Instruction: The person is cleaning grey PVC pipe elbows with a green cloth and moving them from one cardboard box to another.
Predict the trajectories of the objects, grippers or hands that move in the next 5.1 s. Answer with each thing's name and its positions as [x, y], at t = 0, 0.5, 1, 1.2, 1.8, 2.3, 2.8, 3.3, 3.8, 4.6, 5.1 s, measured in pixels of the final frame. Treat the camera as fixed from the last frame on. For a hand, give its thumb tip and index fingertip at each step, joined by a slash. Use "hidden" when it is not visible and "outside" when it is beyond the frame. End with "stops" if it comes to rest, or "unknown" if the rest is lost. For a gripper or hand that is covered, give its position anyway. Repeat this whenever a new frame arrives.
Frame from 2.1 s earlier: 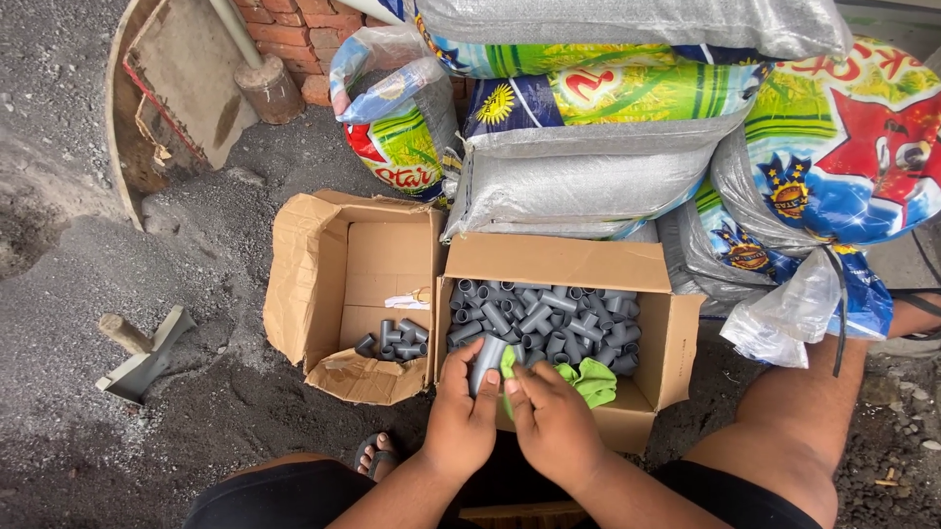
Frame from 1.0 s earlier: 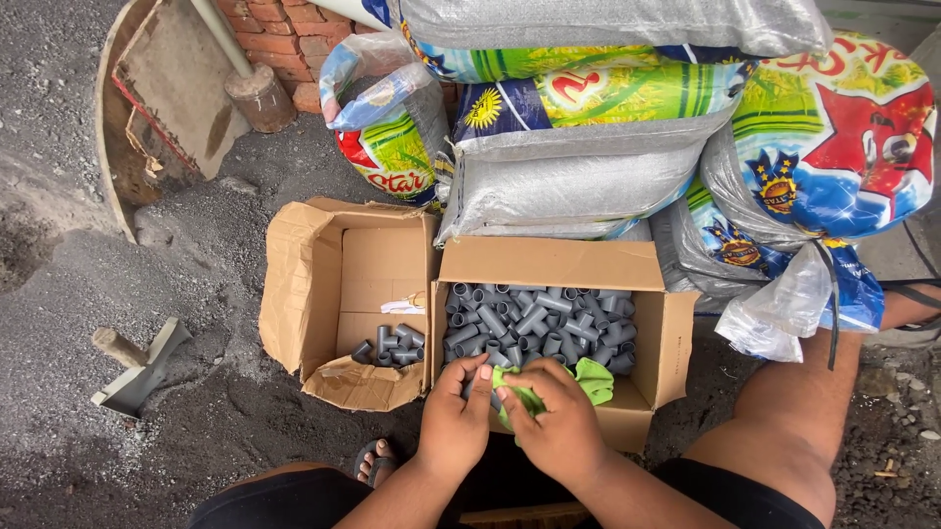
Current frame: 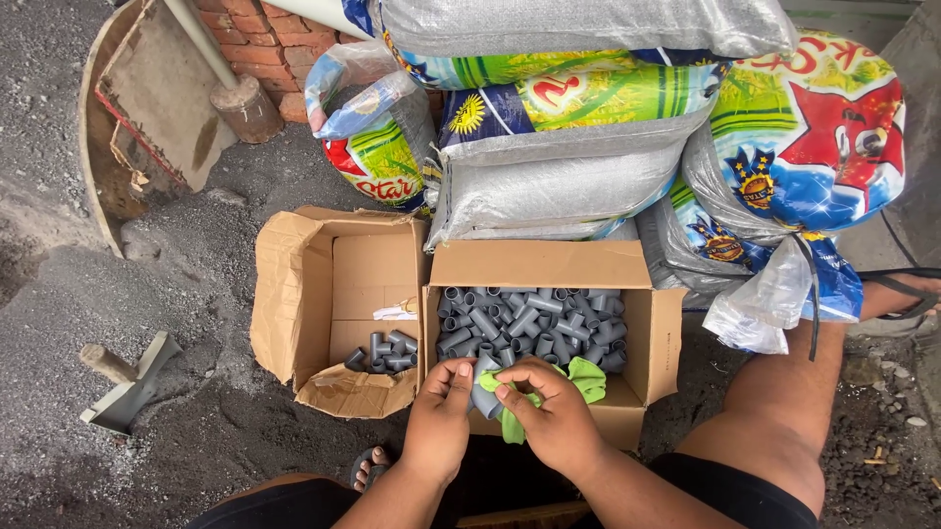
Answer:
left hand: [466, 367]/[480, 367] [488, 379]/[489, 373] [462, 367]/[487, 403] [455, 365]/[483, 377] [457, 365]/[476, 378] [464, 367]/[472, 359] [459, 365]/[474, 360] [470, 361]/[479, 361] [474, 365]/[495, 388] [476, 373]/[480, 353] [478, 377]/[474, 361]
right hand: [500, 389]/[494, 381] [500, 383]/[495, 383] [494, 386]/[495, 375] [479, 413]/[481, 402] [491, 393]/[493, 377] [490, 398]/[491, 384] [479, 413]/[481, 400] [483, 409]/[485, 398] [489, 398]/[492, 387] [494, 393]/[494, 378] [494, 387]/[496, 372]

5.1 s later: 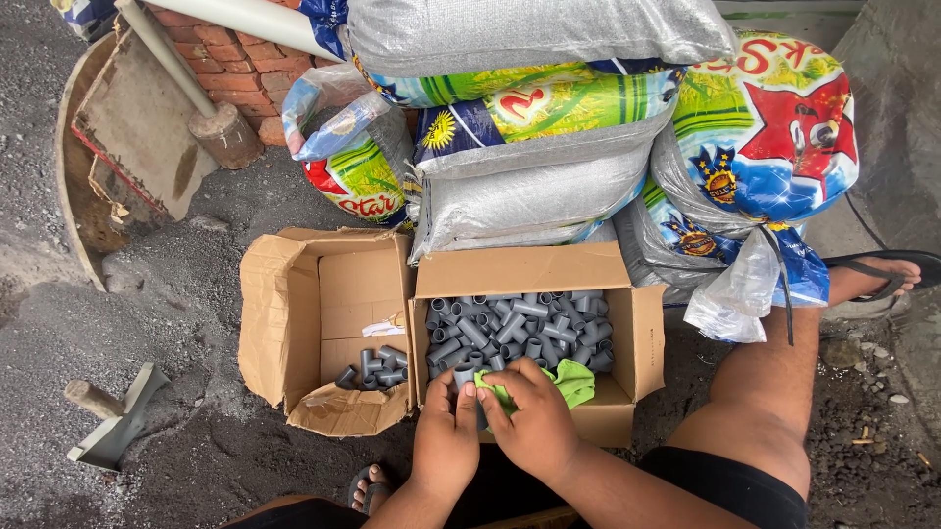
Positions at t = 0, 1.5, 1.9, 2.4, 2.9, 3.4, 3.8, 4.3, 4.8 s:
grey PVC tee fitting: [466, 389] [457, 375] [457, 371] [459, 382] [476, 386] [472, 393] [474, 394] [465, 391] [464, 392]
left hand: [466, 386]/[462, 371] [440, 383]/[440, 363] [451, 382]/[439, 369] [463, 381]/[457, 368] [480, 390]/[472, 378] [469, 384]/[461, 370] [474, 386]/[466, 372] [466, 383]/[463, 375] [465, 384]/[454, 374]
right hand: [482, 394]/[484, 379] [478, 403]/[477, 383] [480, 398]/[479, 380] [474, 415]/[472, 359] [480, 406]/[482, 349] [471, 428]/[478, 358] [474, 430]/[484, 357] [469, 443]/[474, 370] [467, 444]/[473, 369]

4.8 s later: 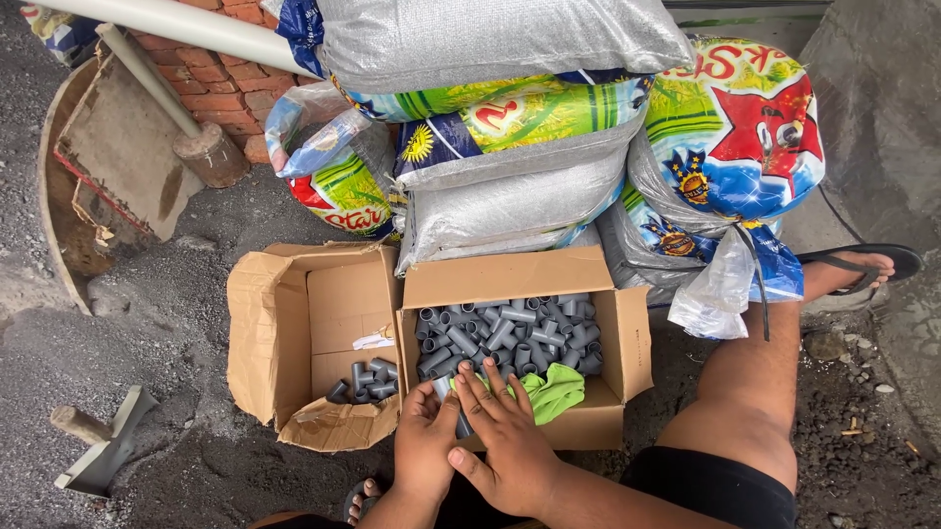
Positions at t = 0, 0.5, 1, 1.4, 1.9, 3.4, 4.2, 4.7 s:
grey PVC tee fitting: [451, 400] [458, 397] [440, 384] [444, 387] [449, 386] [453, 390] [447, 384] [440, 382]

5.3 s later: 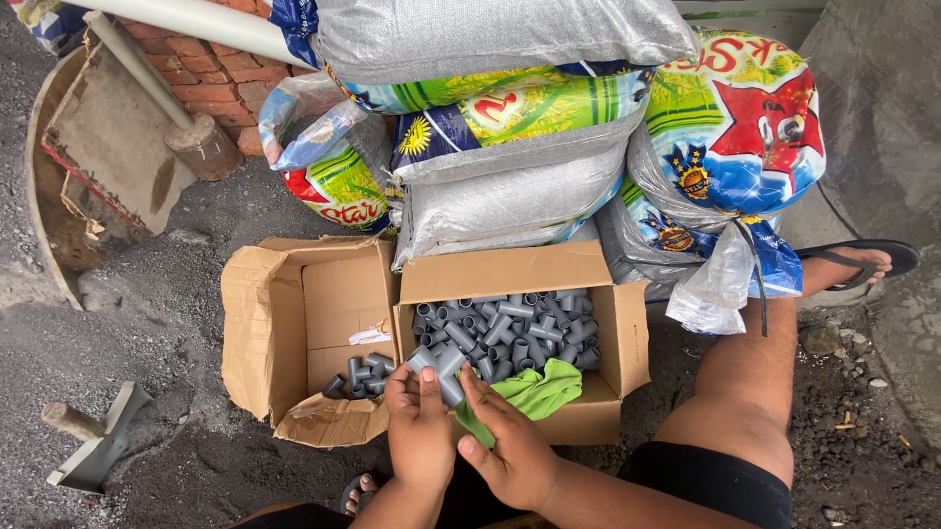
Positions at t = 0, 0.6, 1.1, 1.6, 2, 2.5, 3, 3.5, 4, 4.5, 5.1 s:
grey PVC tee fitting: [441, 372] [438, 372] [444, 375] [446, 370] [444, 365] [438, 369] [458, 376] [458, 382] [453, 384] [491, 355] [487, 366]
green cloth: [528, 395] [528, 395] [536, 388] [540, 383] [546, 382] [534, 386] [530, 388] [516, 410] [498, 416] [520, 412] [506, 406]
left hand: [426, 374]/[418, 367] [423, 378]/[412, 367] [441, 380]/[435, 374] [447, 375]/[435, 367] [444, 370]/[432, 365] [440, 369]/[433, 366] [458, 374]/[448, 367] [462, 383]/[457, 373] [462, 393]/[449, 370] [500, 369]/[487, 343] [489, 380]/[482, 345]
right hand: [463, 441]/[465, 373] [452, 456]/[458, 384] [445, 457]/[446, 372] [450, 438]/[454, 359] [446, 436]/[450, 358] [442, 458]/[446, 373] [454, 430]/[461, 355] [461, 461]/[461, 383] [481, 426]/[473, 368] [523, 376]/[514, 350] [507, 376]/[506, 361]

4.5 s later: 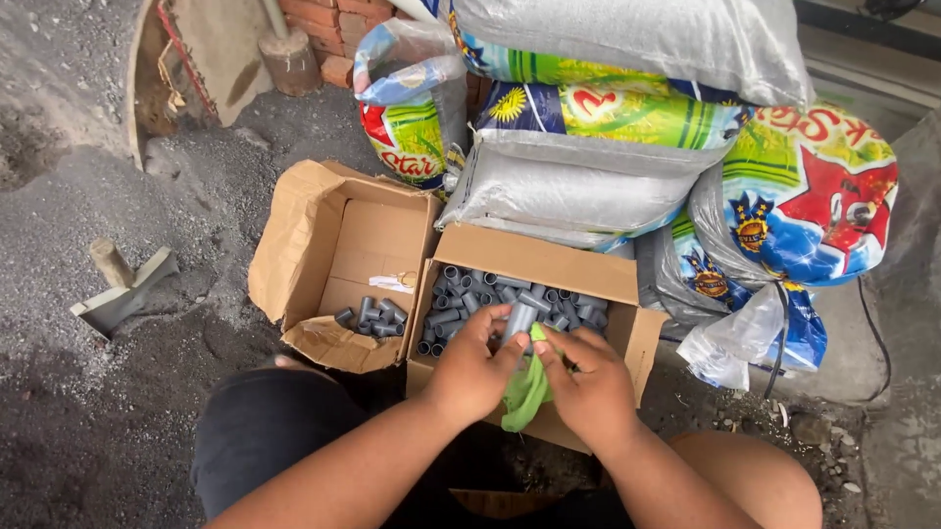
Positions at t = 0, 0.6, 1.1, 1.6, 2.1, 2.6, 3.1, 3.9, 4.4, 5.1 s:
grey PVC tee fitting: [518, 326] [506, 338] [500, 357] [494, 353] [501, 351] [502, 351] [511, 342] [509, 336] [505, 343] [501, 347]
green cloth: [528, 385] [513, 378] [509, 383] [513, 374] [506, 379] [510, 374] [542, 367] [540, 365] [538, 365] [513, 374]
left hand: [523, 340]/[515, 315] [505, 350]/[506, 319] [481, 330]/[493, 344] [486, 319]/[495, 353] [494, 323]/[497, 366] [499, 331]/[509, 354] [495, 327]/[505, 350] [497, 339]/[491, 359] [489, 337]/[501, 328] [497, 341]/[504, 330]
right hand: [541, 354]/[539, 329] [522, 352]/[524, 339] [513, 359]/[509, 352] [515, 357]/[514, 334] [511, 355]/[512, 348] [517, 351]/[522, 350] [501, 365]/[507, 371] [508, 361]/[511, 366] [491, 371]/[494, 371] [523, 342]/[523, 348]

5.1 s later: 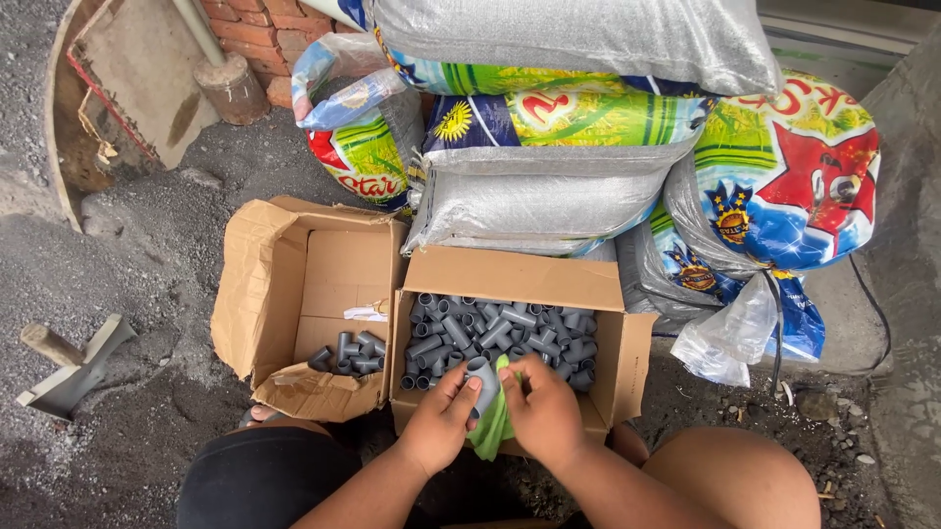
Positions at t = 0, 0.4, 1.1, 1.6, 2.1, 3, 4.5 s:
green cloth: [496, 413] [497, 413] [501, 418] [499, 421] [497, 414] [518, 400] [526, 408]
left hand: [474, 379]/[482, 363] [472, 379]/[468, 361] [473, 377]/[480, 370] [478, 379]/[472, 363] [477, 376]/[473, 358] [478, 374]/[480, 355] [489, 390]/[498, 380]
right hand: [502, 377]/[504, 381] [502, 376]/[504, 382] [486, 399]/[486, 396] [499, 391]/[502, 388] [509, 377]/[506, 367] [484, 419]/[499, 364] [494, 421]/[508, 370]

